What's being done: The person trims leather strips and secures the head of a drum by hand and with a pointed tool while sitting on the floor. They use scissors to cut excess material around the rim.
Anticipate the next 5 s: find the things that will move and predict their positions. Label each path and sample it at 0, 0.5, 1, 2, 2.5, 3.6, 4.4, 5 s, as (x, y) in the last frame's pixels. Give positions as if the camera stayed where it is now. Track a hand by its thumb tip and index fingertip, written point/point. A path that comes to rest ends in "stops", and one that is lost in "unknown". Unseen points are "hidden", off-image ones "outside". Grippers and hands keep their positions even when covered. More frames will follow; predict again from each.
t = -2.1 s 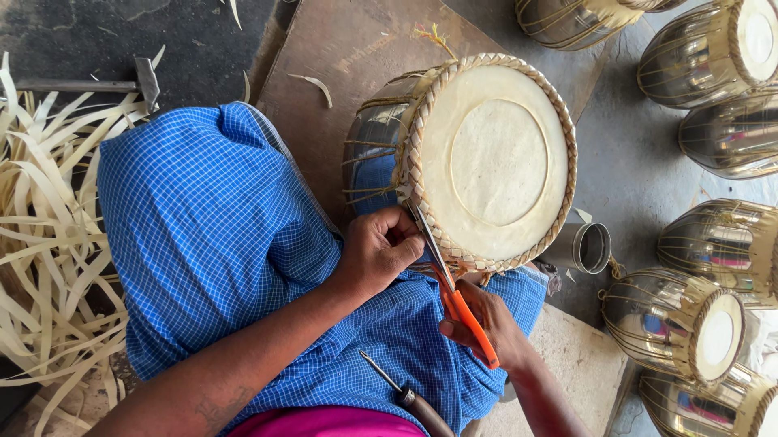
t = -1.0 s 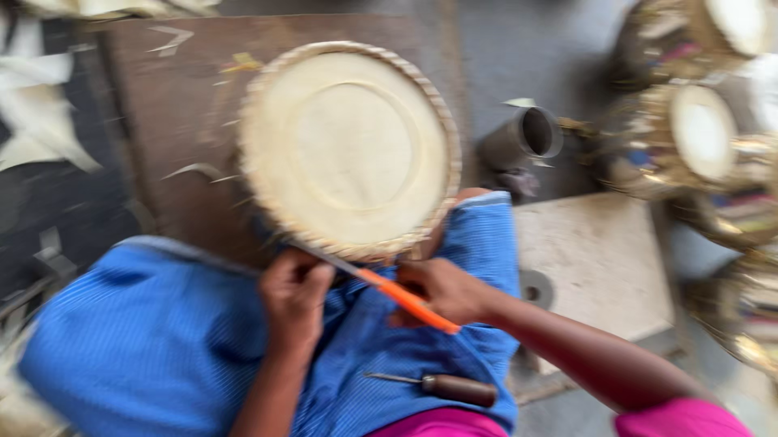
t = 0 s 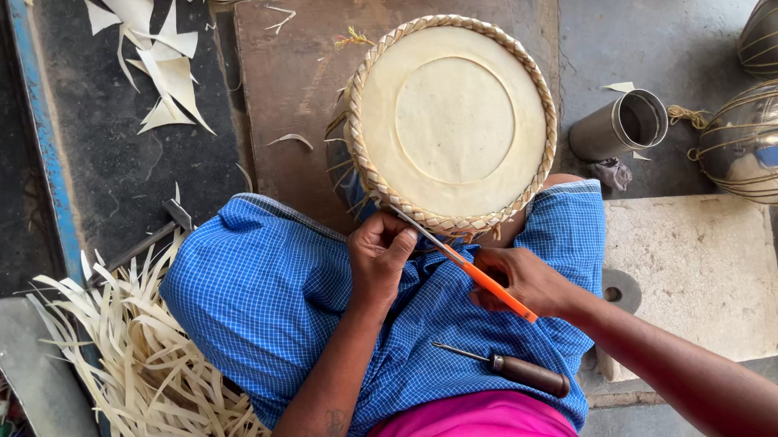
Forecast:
orange-handled scissors: (462, 262) (469, 266) (467, 275) (498, 293) (489, 282) (456, 264) (459, 271) (478, 284)
drum with braided leather head: (445, 129) (450, 130) (448, 136) (426, 133) (425, 132) (416, 136) stops
left hand: (413, 230)/(411, 235) (412, 233)/(408, 238) (336, 200)/(332, 212) (386, 245)/(393, 227) (398, 225)/(397, 231) (387, 236)/(388, 232) (366, 225)/(366, 224) (352, 219)/(347, 224)
right hand: (468, 301)/(482, 287) (474, 304)/(486, 292) (463, 315)/(477, 299) (500, 334)/(511, 308) (492, 328)/(501, 306) (457, 305)/(469, 285) (460, 312)/(475, 294) (473, 325)/(492, 306)

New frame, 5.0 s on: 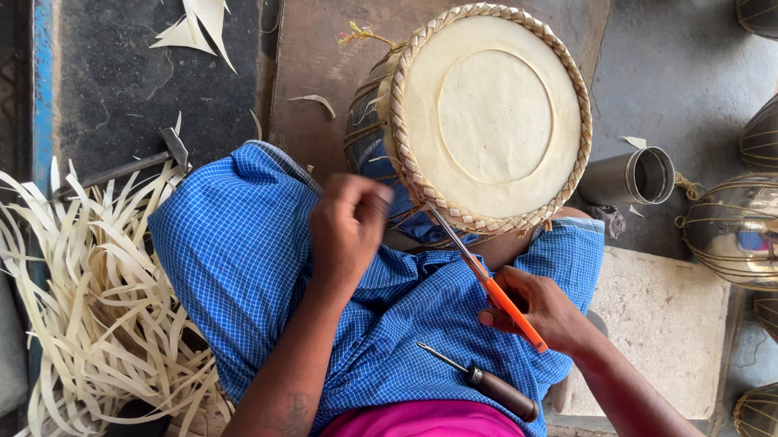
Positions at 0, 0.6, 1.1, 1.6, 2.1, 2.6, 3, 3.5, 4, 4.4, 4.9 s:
orange-handled scissors: (487, 282) (489, 274) (495, 284) (489, 273) (503, 283) (502, 279) (473, 255) (484, 276) (535, 232) (507, 286) (491, 301)
drum with braided leather head: (478, 123) (465, 120) (470, 121) (467, 123) (463, 120) (463, 120) (464, 122) (465, 121) (461, 125) (450, 121) (456, 125)
left hand: (386, 188)/(378, 193) (421, 213)/(409, 228) (418, 210)/(402, 201) (424, 209)/(416, 216) (418, 206)/(418, 217) (415, 206)/(414, 217) (418, 211)/(416, 217) (375, 174)/(366, 198) (408, 209)/(394, 200) (396, 192)/(409, 212) (409, 204)/(406, 212)
right hand: (477, 320)/(496, 306) (487, 321)/(489, 303) (492, 324)/(498, 308) (486, 315)/(490, 293) (501, 325)/(502, 303) (500, 321)/(504, 303) (472, 299)/(474, 281) (478, 320)/(481, 298) (514, 272)/(512, 251) (488, 326)/(494, 294) (475, 337)/(485, 307)

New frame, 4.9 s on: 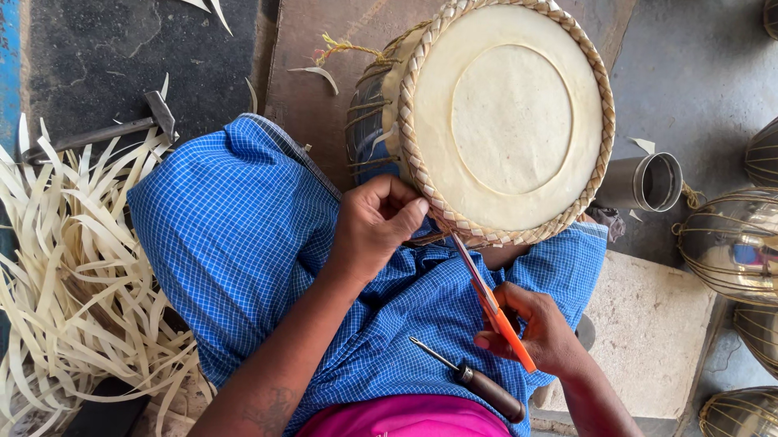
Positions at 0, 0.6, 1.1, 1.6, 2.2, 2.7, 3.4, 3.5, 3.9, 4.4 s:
orange-handled scissors: (494, 308) (480, 287) (464, 260) (496, 279) (591, 231) (500, 297) (480, 295) (480, 290) (463, 259) (472, 256)
drum with braided leather head: (490, 124) (486, 120) (485, 120) (486, 119) (483, 120) (485, 115) (490, 113) (488, 113) (479, 113) (473, 113)
left hand: (425, 203)/(419, 209) (415, 203)/(415, 208) (418, 207)/(412, 214) (381, 178)/(367, 161) (419, 202)/(395, 190) (417, 198)/(412, 198) (416, 202)/(415, 206) stops
right hand: (474, 344)/(487, 314) (466, 333)/(478, 308) (450, 302)/(463, 281) (466, 315)/(473, 294) (541, 255)/(533, 252) (468, 329)/(484, 296) (461, 333)/(484, 313) (462, 333)/(485, 311) (456, 312)/(463, 279) (458, 301)/(476, 287)

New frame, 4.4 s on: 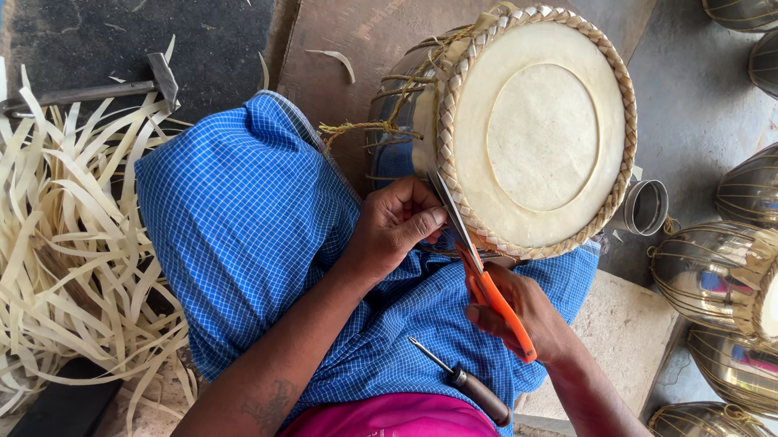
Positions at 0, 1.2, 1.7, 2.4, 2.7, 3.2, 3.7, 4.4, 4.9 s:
orange-handled scissors: (479, 272) (484, 289) (475, 272) (552, 276) (623, 254) (650, 209) (504, 314) (481, 292) (478, 277)
left hand: (440, 215)/(437, 216) (441, 199)/(434, 209) (442, 204)/(434, 207) (409, 177)/(404, 161) (416, 209)/(418, 211) (433, 220)/(429, 203) (449, 201)/(442, 208) (443, 201)/(437, 201) (444, 201)/(436, 205)
right hand: (463, 316)/(477, 302) (463, 328)/(477, 308) (456, 317)/(473, 293) (505, 303)/(504, 286) (566, 262)/(565, 255) (602, 221)/(601, 221) (480, 353)/(493, 320) (455, 328)/(475, 313) (454, 317)/(475, 299)

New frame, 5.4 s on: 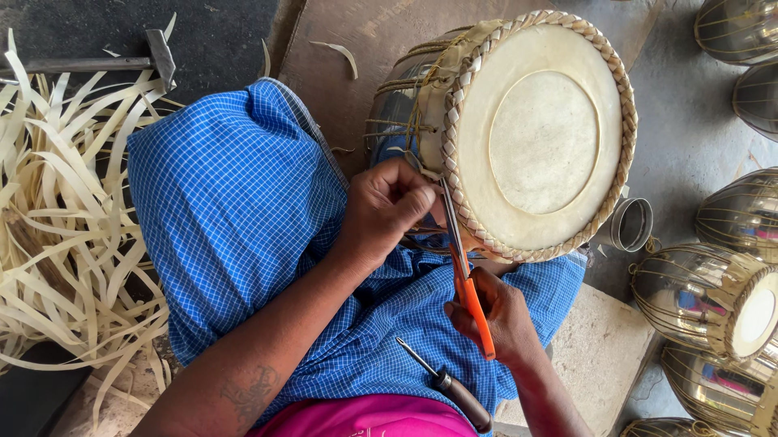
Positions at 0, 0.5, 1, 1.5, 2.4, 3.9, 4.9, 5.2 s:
orange-handled scissors: (466, 279) (463, 291) (465, 293) (465, 295) (472, 302) (467, 288) (458, 276) (463, 298)
small leather trimming: hidden hidden hidden hidden hidden (434, 185) (417, 162) (377, 79)
left hand: (430, 191)/(423, 197) (436, 196)/(427, 174) (429, 194)/(430, 183) (441, 191)/(437, 195) (438, 201)/(437, 190) (437, 192)/(431, 199) (426, 183)/(423, 191) (382, 115)/(366, 75)
right hand: (445, 313)/(462, 300) (434, 327)/(454, 313) (437, 328)/(457, 315) (437, 334)/(454, 315) (443, 339)/(453, 309) (442, 329)/(461, 313) (438, 311)/(452, 305) (437, 333)/(448, 317)

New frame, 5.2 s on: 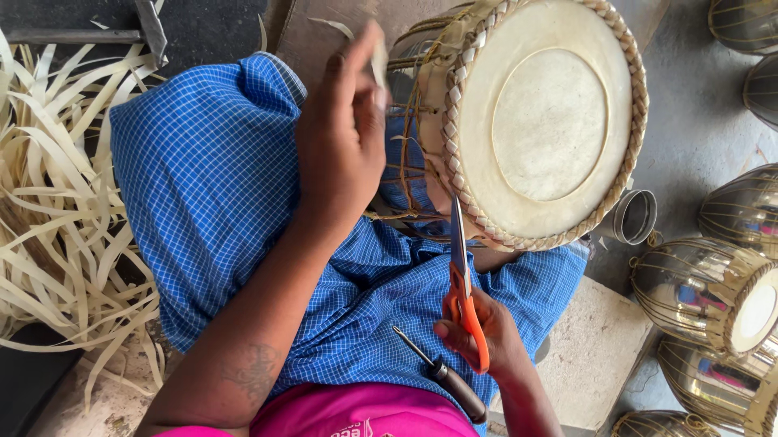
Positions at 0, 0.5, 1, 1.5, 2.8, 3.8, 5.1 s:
orange-handled scissors: (462, 291) (461, 299) (458, 299) (458, 298) (458, 272) (458, 247) (466, 293)
small leather trimming: (378, 63) (314, 8) stops
left hand: (382, 100)/(366, 56) (428, 167)/(416, 162) (424, 184)/(420, 170) (431, 172)/(433, 186) (431, 184)/(425, 191) (432, 185)/(426, 192) (419, 163)/(416, 172)
right hand: (434, 327)/(446, 310) (432, 338)/(445, 320) (428, 337)/(445, 321) (429, 337)/(444, 320) (435, 319)/(449, 299) (439, 290)/(445, 272) (443, 335)/(446, 315)

